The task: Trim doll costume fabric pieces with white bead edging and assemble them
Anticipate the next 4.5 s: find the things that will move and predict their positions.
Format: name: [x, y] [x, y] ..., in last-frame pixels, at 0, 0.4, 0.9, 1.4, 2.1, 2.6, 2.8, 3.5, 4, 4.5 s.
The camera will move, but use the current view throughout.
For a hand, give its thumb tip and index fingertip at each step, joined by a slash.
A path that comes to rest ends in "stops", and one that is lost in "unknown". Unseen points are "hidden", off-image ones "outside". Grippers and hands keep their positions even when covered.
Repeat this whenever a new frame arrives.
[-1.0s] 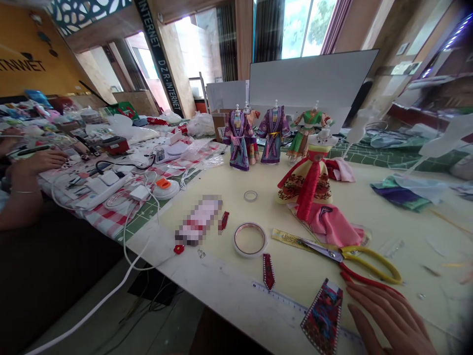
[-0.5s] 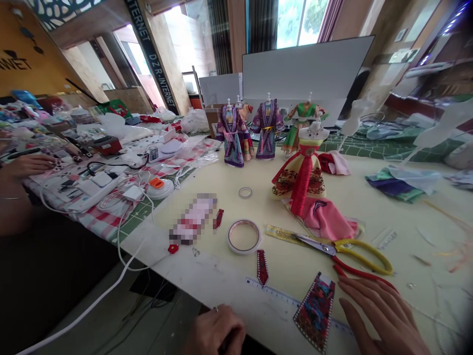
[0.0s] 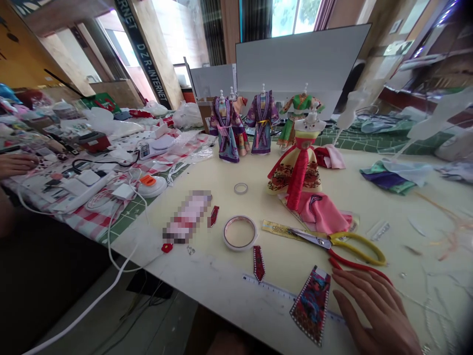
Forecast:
white tape roll: [239, 233] [239, 233] [239, 233] [239, 233] [241, 232] [243, 215] [244, 206] stops
left hand: [259, 351]/[265, 342] [265, 339]/[268, 318] [267, 332]/[272, 313] outside [235, 251]/[235, 240] [240, 229]/[238, 227] [243, 218]/[241, 216] [240, 216]/[240, 214] [243, 217]/[244, 210] [247, 220]/[247, 215]
right hand: [338, 294]/[332, 276] [340, 291]/[334, 273] [340, 288]/[335, 270] [345, 291]/[338, 275] [344, 293]/[338, 279] [345, 295]/[337, 279] [344, 296]/[339, 280] [349, 293]/[337, 279] [414, 317]/[400, 294] [366, 269]/[352, 251]

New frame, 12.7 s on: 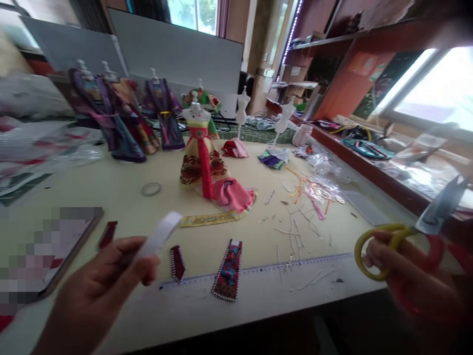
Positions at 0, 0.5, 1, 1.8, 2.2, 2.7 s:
white tape roll: [154, 244] [165, 321] [175, 319] [178, 304] [189, 288] [208, 276]
scissors with red and yellow handles: [421, 242] [260, 274] [252, 278] [268, 272] [279, 265] [277, 250]
left hand: [145, 255]/[152, 245] outside/[180, 339] [192, 354]/[195, 340] [205, 320]/[212, 290] [214, 299]/[220, 280] [220, 277]/[226, 276]
right hand: [375, 246]/[378, 238] [226, 305]/[225, 281] [219, 307]/[224, 283] [232, 293]/[238, 270] [239, 285]/[248, 262] [242, 266]/[247, 247]

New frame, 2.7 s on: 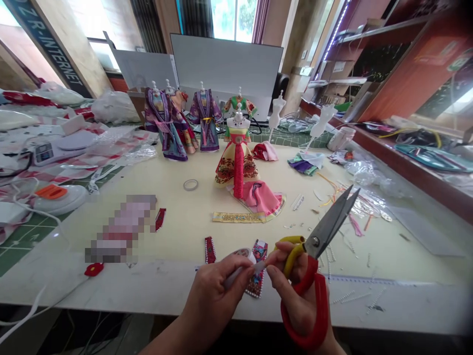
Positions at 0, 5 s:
left hand: [251, 269]/[255, 271] [252, 250]/[251, 258]

